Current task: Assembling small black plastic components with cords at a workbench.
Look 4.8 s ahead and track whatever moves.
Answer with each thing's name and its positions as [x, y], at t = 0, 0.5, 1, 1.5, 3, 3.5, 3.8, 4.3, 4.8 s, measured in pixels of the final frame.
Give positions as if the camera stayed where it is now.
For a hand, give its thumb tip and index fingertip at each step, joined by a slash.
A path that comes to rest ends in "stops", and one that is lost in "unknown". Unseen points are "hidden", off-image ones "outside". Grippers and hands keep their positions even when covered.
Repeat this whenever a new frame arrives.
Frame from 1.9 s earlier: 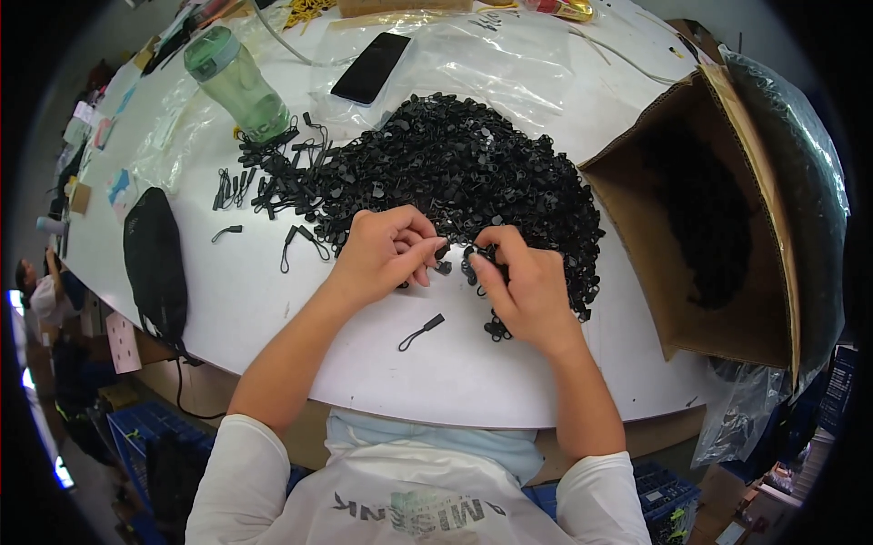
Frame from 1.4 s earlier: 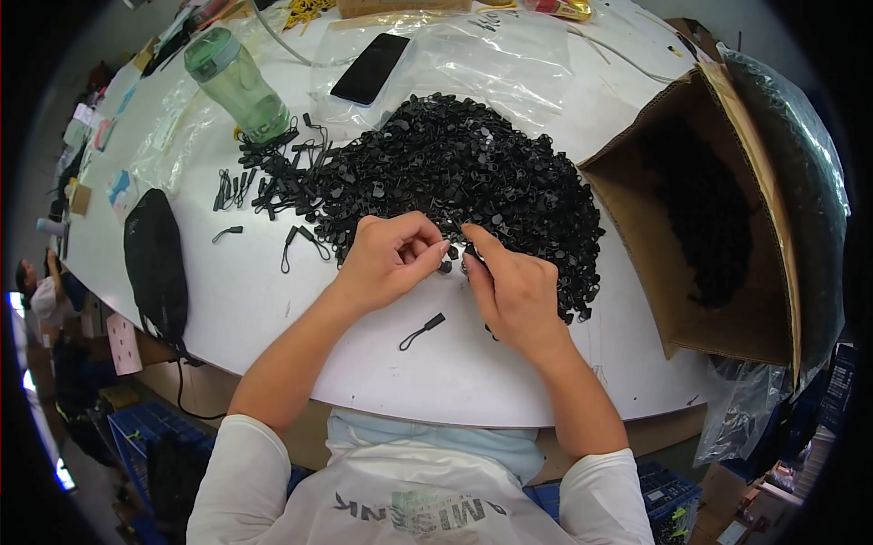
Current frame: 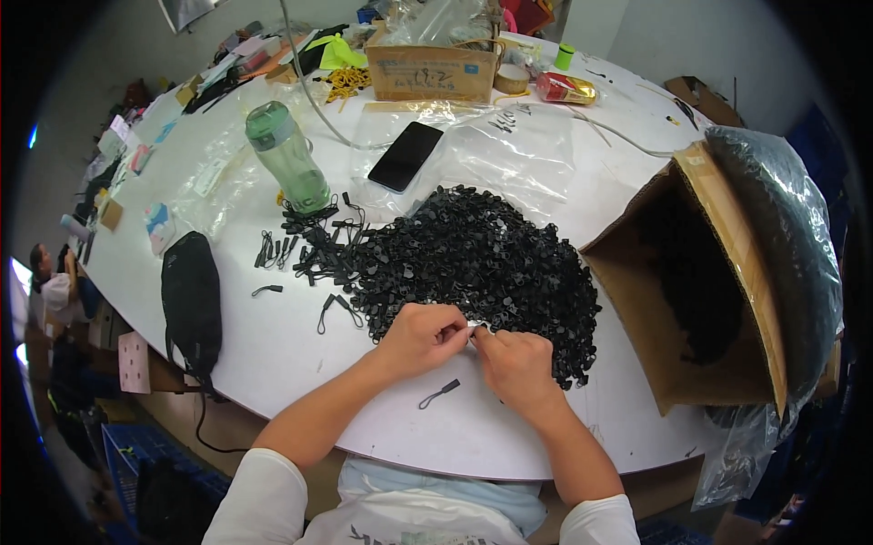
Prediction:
black cord loop with pull tab: [473, 338] hidden hidden hidden [474, 348] [504, 350] [512, 345] [501, 348] [492, 344]
left hand: [467, 331]/[461, 330] [469, 339]/[458, 340] [465, 335]/[457, 336] [468, 338]/[458, 342] [463, 321]/[448, 335] [491, 333]/[499, 326] [492, 326]/[492, 321] [479, 345]/[483, 334] [466, 327]/[469, 320]
right hand: [479, 344]/[481, 334] [482, 359]/[482, 359] [482, 351]/[481, 340] [473, 354]/[480, 356] [469, 355]/[478, 346] [488, 350]/[490, 340] [498, 342]/[500, 330] [489, 346]/[495, 346] [482, 349]/[493, 345]

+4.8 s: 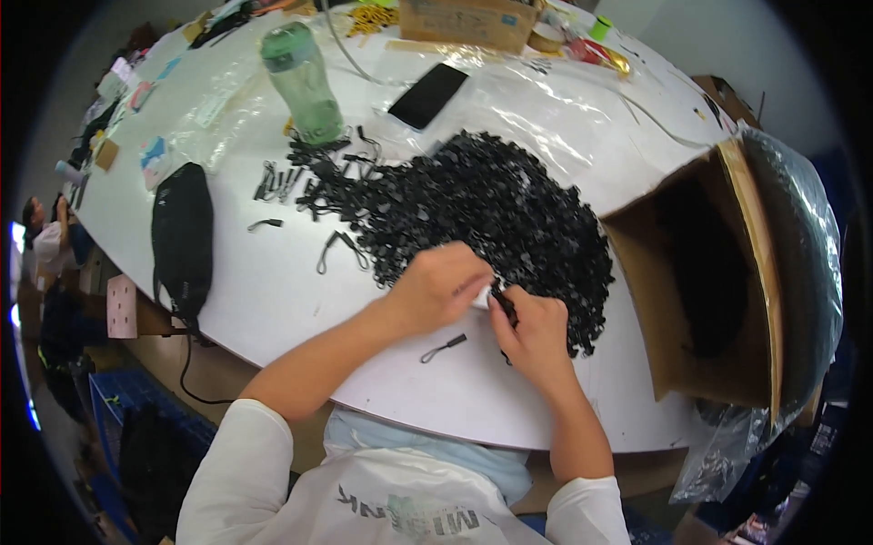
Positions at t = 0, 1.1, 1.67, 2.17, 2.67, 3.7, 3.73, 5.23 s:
black cord loop with pull tab: [503, 301] [500, 307] [494, 297] [494, 296] [496, 304] [476, 339] [470, 340] [499, 321]
left hand: [480, 279]/[484, 272] [485, 294]/[488, 283] [482, 269]/[480, 271] [476, 261]/[481, 271] [476, 274]/[479, 287] [479, 272]/[477, 275] [479, 270]/[476, 274] [502, 318]/[491, 308]
right hand: [493, 305]/[504, 302] [487, 306]/[496, 311] [490, 304]/[497, 297] [489, 305]/[494, 294] [487, 315]/[494, 298] [466, 342]/[468, 330] [467, 344]/[466, 332] [484, 328]/[495, 321]

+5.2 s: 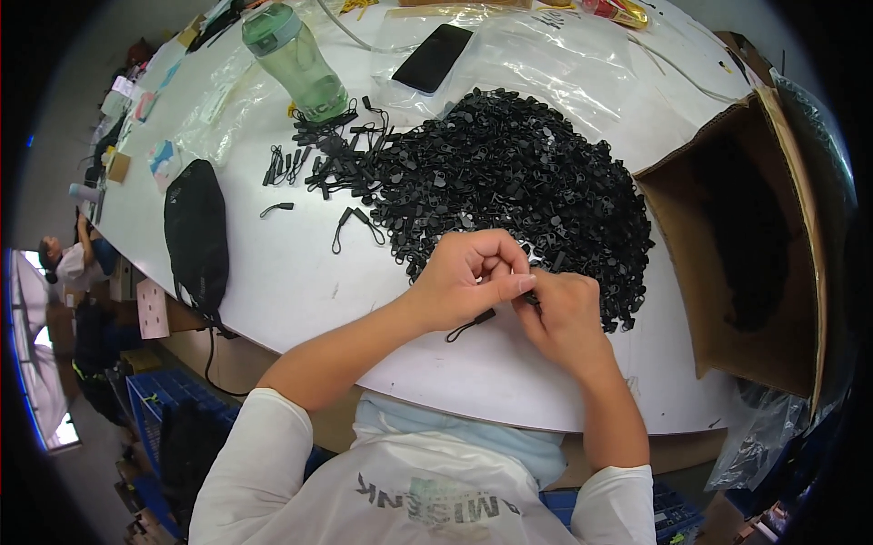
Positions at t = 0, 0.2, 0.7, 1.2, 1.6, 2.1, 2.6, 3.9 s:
black cord loop with pull tab: [529, 294] [532, 309] [527, 272] [509, 276] [501, 268] [494, 256] [515, 257] hidden
black zipper slider: hidden hidden [534, 276] [517, 281] [509, 280] [512, 281] [532, 280] hidden
left hand: [532, 290]/[519, 280] [528, 311]/[521, 299] [519, 275]/[502, 272] [513, 272]/[499, 272] [500, 249]/[474, 263] [490, 234]/[470, 244] [490, 237]/[486, 243] [491, 268]/[491, 257]
right hand: [513, 302]/[525, 293] [512, 301]/[524, 295] [528, 281]/[523, 299] [511, 288]/[514, 304] [502, 293]/[514, 311] [509, 300]/[521, 316] [541, 285]/[528, 325] [563, 251]/[573, 260]

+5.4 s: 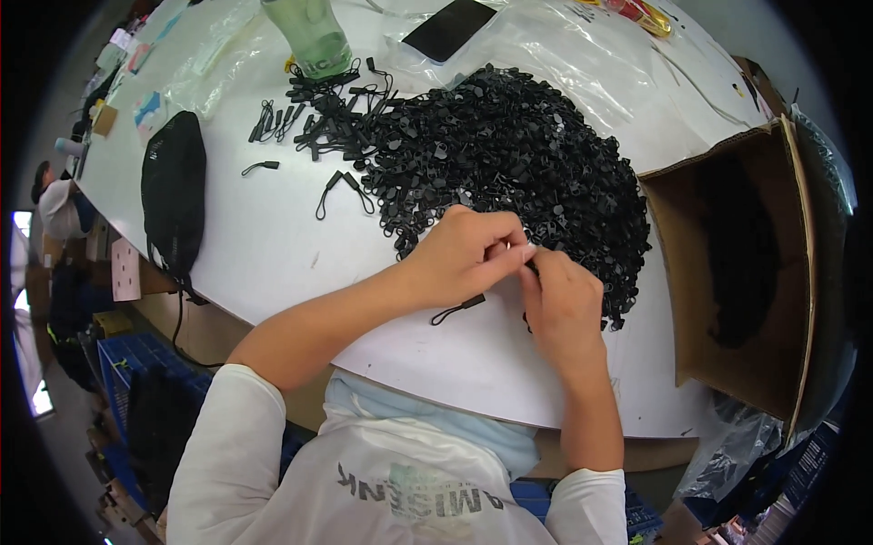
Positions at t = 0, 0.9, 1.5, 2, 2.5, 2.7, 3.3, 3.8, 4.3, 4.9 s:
black cord loop with pull tab: [531, 264] [530, 286] [527, 264] [521, 300] [515, 265] [508, 274] hidden hidden hidden hidden
black zipper slider: hidden [525, 259] hidden hidden hidden [514, 276] hidden hidden hidden hidden
black cord loop with pull tab: hidden hidden hidden hidden hidden hidden hidden [645, 260] [616, 247] [568, 279]
left hand: [521, 248]/[509, 256] [521, 252]/[534, 244] [506, 258]/[521, 243] [512, 304]/[515, 288] [508, 251]/[510, 248] [505, 259]/[489, 260] [482, 199]/[470, 212] [505, 228]/[494, 225] [517, 240]/[505, 225] [507, 202]/[484, 196]
right hand: [519, 269]/[532, 264] [512, 283]/[529, 284] [517, 275]/[527, 270] [500, 289]/[514, 287] [508, 275]/[517, 286] [506, 283]/[517, 287] [706, 263]/[687, 257] [681, 233]/[672, 223] [626, 262]/[654, 231] [603, 250]/[581, 196]

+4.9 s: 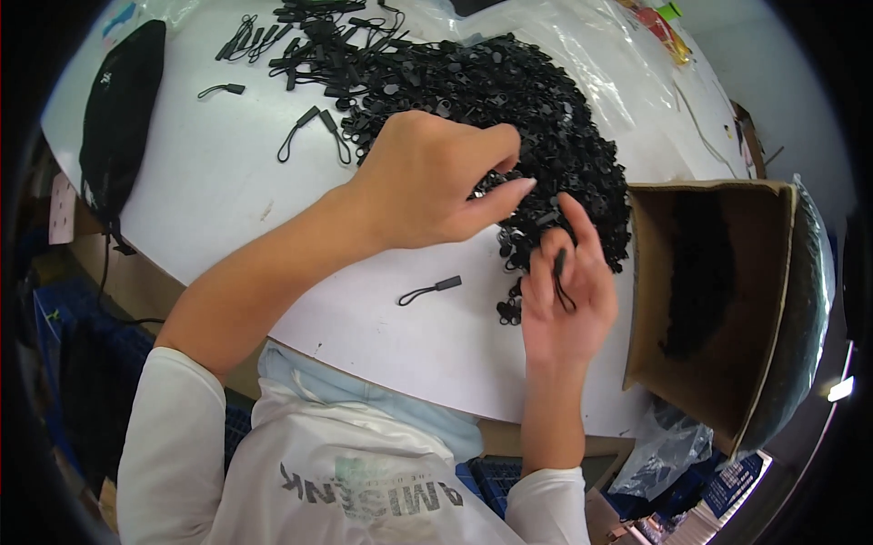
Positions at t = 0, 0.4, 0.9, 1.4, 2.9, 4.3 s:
black cord loop with pull tab: [561, 278] [661, 256] [616, 278] [616, 336] [509, 262] [526, 284]
black zipper slider: hidden hidden hidden [514, 216] [501, 266] [516, 267]
left hand: [517, 183]/[493, 171] [449, 239]/[453, 206] [447, 222]/[447, 213] [511, 233]/[506, 223] [483, 261]/[493, 254] [517, 251]/[484, 256]
right hand: [607, 257]/[588, 194] [661, 273]/[674, 230] [605, 264]/[628, 214] [622, 282]/[593, 281] [512, 270]/[520, 253] [503, 273]/[522, 261]

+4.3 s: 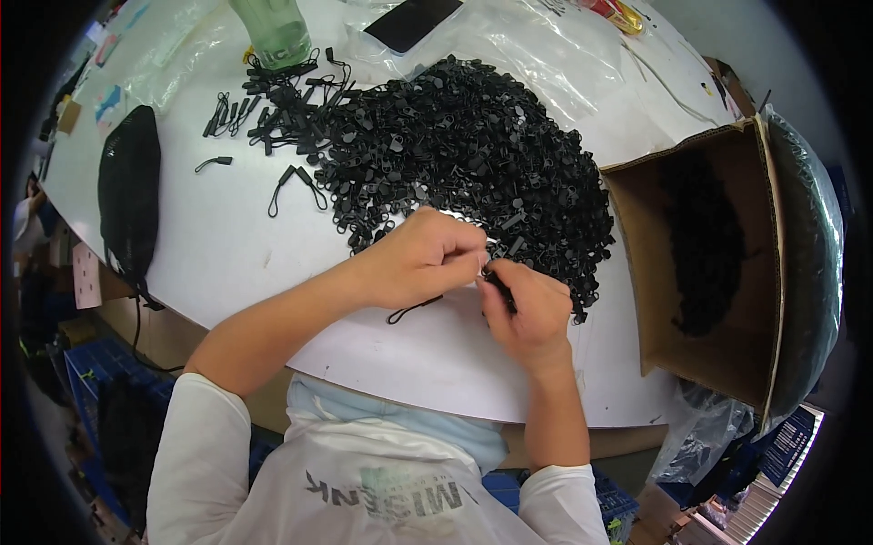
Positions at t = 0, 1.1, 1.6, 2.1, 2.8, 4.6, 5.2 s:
black cord loop with pull tab: [412, 308] [412, 308] [412, 308] [412, 308] [412, 308] [469, 263] [462, 259]
black cord loop with pull tab: [499, 286] [493, 272] [505, 289] [493, 275] [466, 251] hidden hidden
left hand: [482, 257]/[456, 268] [469, 271]/[490, 254] [494, 259]/[494, 259] [486, 263]/[485, 252] [456, 239]/[435, 234] [453, 241]/[441, 235] [443, 259]/[446, 252]
right hand: [478, 281]/[490, 266] [489, 275]/[497, 268] [484, 279]/[504, 290] [478, 287]/[489, 291] [488, 292]/[497, 284] [471, 270]/[479, 262] [473, 265]/[480, 256]

